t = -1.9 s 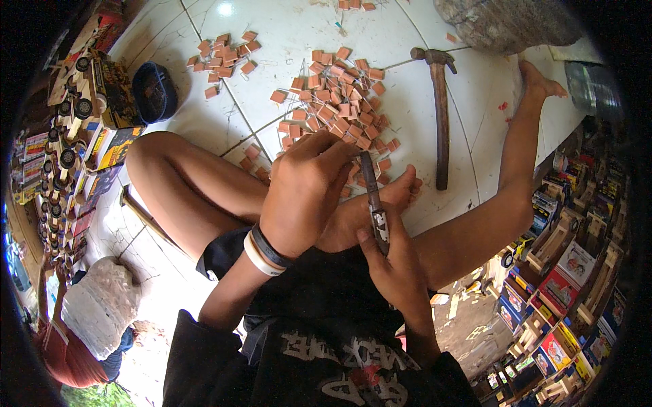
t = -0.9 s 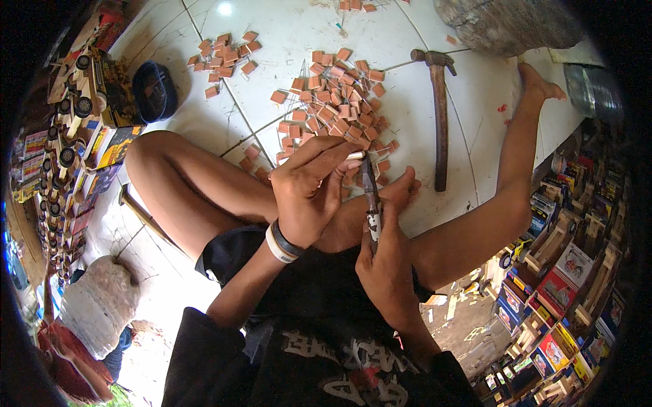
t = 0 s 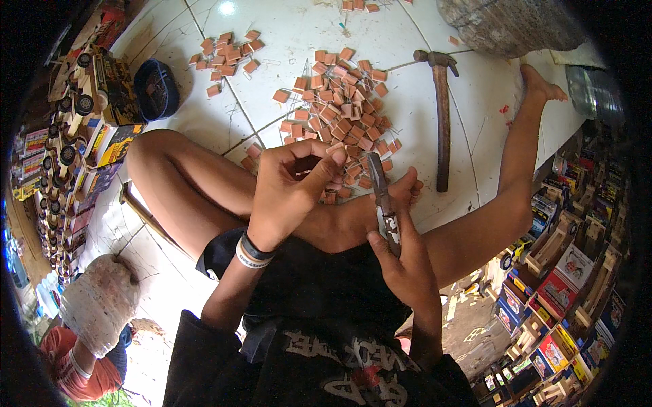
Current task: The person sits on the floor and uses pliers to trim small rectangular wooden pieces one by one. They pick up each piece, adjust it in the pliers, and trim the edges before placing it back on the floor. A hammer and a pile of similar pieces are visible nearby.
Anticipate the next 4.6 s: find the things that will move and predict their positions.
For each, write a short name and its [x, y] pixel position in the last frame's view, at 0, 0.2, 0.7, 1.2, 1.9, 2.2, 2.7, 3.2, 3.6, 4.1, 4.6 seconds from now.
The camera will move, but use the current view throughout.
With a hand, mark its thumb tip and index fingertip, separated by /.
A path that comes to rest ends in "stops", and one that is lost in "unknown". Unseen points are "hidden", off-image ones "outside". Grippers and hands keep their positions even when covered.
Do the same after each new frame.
pliers with worn white handles: [384, 203] [384, 203] [378, 208] [375, 206] [367, 216] [374, 212] [370, 213] [369, 227] [372, 227] [377, 222] [377, 221]
small brown wooden piece with wire: [335, 149] [335, 148] [329, 152] [327, 152] [323, 160] [317, 153] [323, 156] [323, 165] [339, 157] [352, 170] [348, 176]
left hand: [342, 153]/[343, 165] [342, 151]/[345, 160] [341, 153]/[340, 152] [341, 151]/[341, 153] [334, 161]/[333, 157] [333, 156]/[333, 154] [339, 158]/[337, 155] [357, 175]/[365, 159] [342, 164]/[355, 154] [354, 180]/[357, 167] [350, 185]/[356, 173]
right hand: [373, 230]/[380, 200] [373, 229]/[381, 199] [368, 232]/[377, 203] [361, 231]/[369, 200] [358, 239]/[365, 214] [360, 234]/[368, 203] [357, 238]/[365, 208] [354, 259]/[350, 227] [362, 267]/[345, 234] [363, 260]/[358, 227] [362, 259]/[353, 238]

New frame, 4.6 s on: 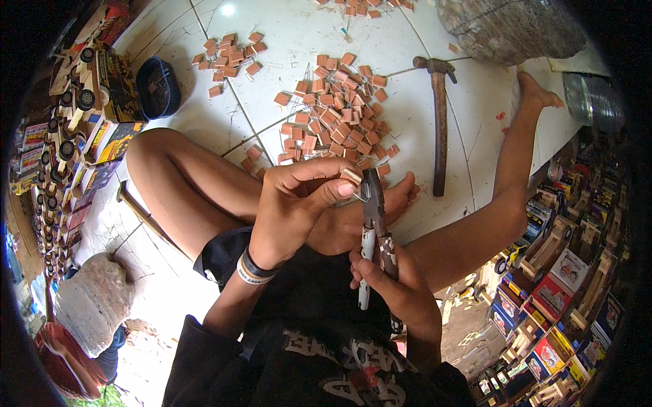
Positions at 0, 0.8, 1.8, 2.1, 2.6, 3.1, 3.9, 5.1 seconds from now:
pliers with worn white handles: [375, 224] [414, 201] [372, 206] [377, 206] [376, 207] [365, 214] [387, 209] [385, 208]
small brown wooden piece with wire: [350, 177] hidden [242, 29] stops
small brown wooden piece with wire: [282, 99] [282, 99] [347, 159] [350, 164] [351, 167] [344, 171] [343, 153] [338, 154]
left hand: [350, 188]/[356, 176] [262, 103]/[246, 87] [344, 165]/[344, 151] [345, 170]/[349, 154] [347, 172]/[353, 155] [342, 176]/[345, 158] [347, 157]/[349, 168] [352, 160]/[350, 147]
right hand: [360, 261]/[351, 240] [395, 226]/[402, 204] [357, 236]/[367, 206] [360, 235]/[371, 206] [360, 236]/[369, 212] [354, 243]/[366, 210] [373, 233]/[382, 204] [370, 233]/[382, 204]

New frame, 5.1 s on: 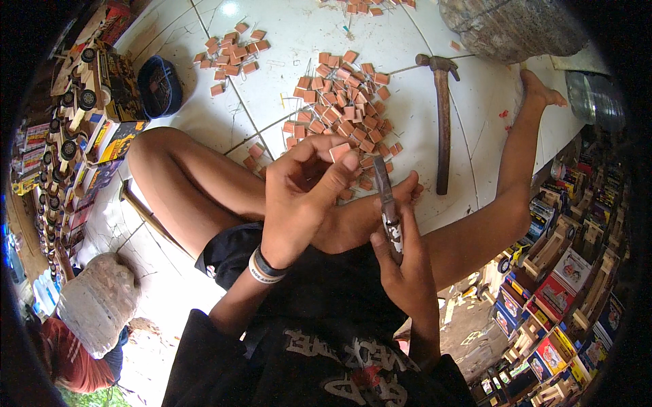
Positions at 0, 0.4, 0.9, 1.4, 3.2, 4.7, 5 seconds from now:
pliers with worn white handles: [388, 207] [381, 224] [383, 216] [384, 215] [392, 206] [364, 218] [368, 210]
small brown wooden piece with wire: [340, 152] [346, 159] [342, 148] [362, 169] [248, 76] stops
small brown wooden piece with wire: [289, 127] [289, 127] [289, 127] [289, 127] [295, 129] [343, 160] [345, 161]
left hand: [354, 158]/[353, 145] [365, 170]/[372, 152] [345, 161]/[351, 149] [361, 183]/[364, 165] [304, 134]/[297, 130] [342, 165]/[346, 149] [341, 164]/[344, 148]
right hand: [373, 232]/[385, 202] [364, 259]/[356, 226] [370, 250]/[371, 217] [371, 254]/[364, 219] [375, 232]/[379, 209] [345, 246]/[336, 232] [358, 241]/[371, 208]

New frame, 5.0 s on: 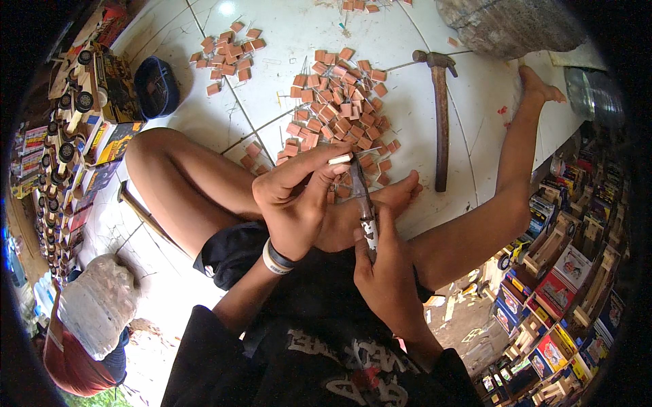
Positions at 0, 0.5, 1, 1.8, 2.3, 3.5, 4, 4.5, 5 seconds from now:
pliers with worn white handles: [366, 208] [389, 200] [382, 200] [374, 210] [368, 220] [381, 220] [415, 196] [399, 197] [375, 198]
small brown wooden piece with wire: [340, 159] [315, 136] [317, 145] [315, 158] [322, 148] [342, 169] [287, 103] outside outside
small brown wooden piece with wire: [295, 92] [295, 92] [295, 92] [295, 92] [295, 92] [295, 92] [295, 92] [281, 101] [312, 124]
left hand: [337, 162]/[340, 146] [311, 140]/[322, 143] [323, 151]/[331, 152] [355, 167]/[358, 145] [326, 160]/[333, 146] [352, 186]/[355, 172] [284, 112]/[278, 98] [295, 102]/[289, 98] [317, 131]/[313, 118]
right hand: [356, 239]/[369, 206] [375, 227]/[386, 197] [368, 229]/[378, 201] [359, 238]/[369, 212] [356, 260]/[345, 224] [358, 243]/[359, 242] [398, 221]/[402, 194] [380, 222]/[400, 184] [362, 225]/[370, 199]

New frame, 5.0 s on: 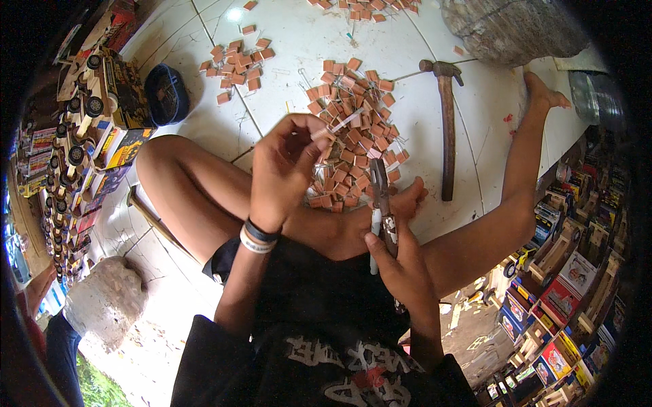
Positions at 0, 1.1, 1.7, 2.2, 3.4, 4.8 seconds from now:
pliers with worn white handles: [382, 208] [380, 212] [378, 210] [396, 208] [387, 243] [393, 227]
small brown wooden piece with wire: [322, 136] [353, 167] [360, 165] [333, 156] [352, 181] [369, 189]
left hand: [326, 142]/[322, 129] [352, 173]/[353, 160] [353, 169]/[356, 154] [333, 157]/[338, 155] [375, 200]/[376, 178] [373, 199]/[372, 182]
right hand: [370, 234]/[377, 209] [364, 240]/[371, 213] [369, 236]/[383, 204] [381, 229]/[402, 199] [376, 282]/[363, 247] [375, 263]/[370, 237]

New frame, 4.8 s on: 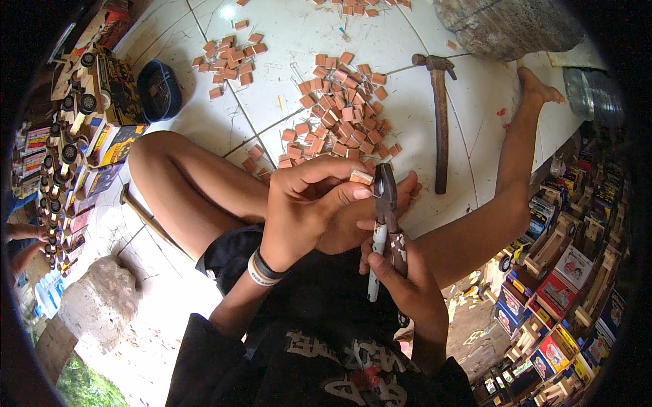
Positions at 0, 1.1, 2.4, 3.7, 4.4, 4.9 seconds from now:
pliers with worn white handles: [386, 219] [409, 200] [371, 211] [384, 211] [377, 231] [380, 228]
small brown wooden piece with wire: [361, 178] [262, 58] stops
small brown wooden piece with wire: [288, 134] [288, 134] [342, 168] [339, 159] [351, 167] [351, 161]
left hand: [365, 191]/[364, 173] [284, 136]/[282, 120] [336, 173]/[343, 159] [346, 167]/[346, 168] [376, 184]/[372, 155] [364, 176]/[359, 148]
right hand: [369, 256]/[363, 230] [393, 222]/[395, 202] [358, 235]/[366, 214] [372, 235]/[382, 210] [369, 270]/[352, 239] [371, 264]/[352, 240]

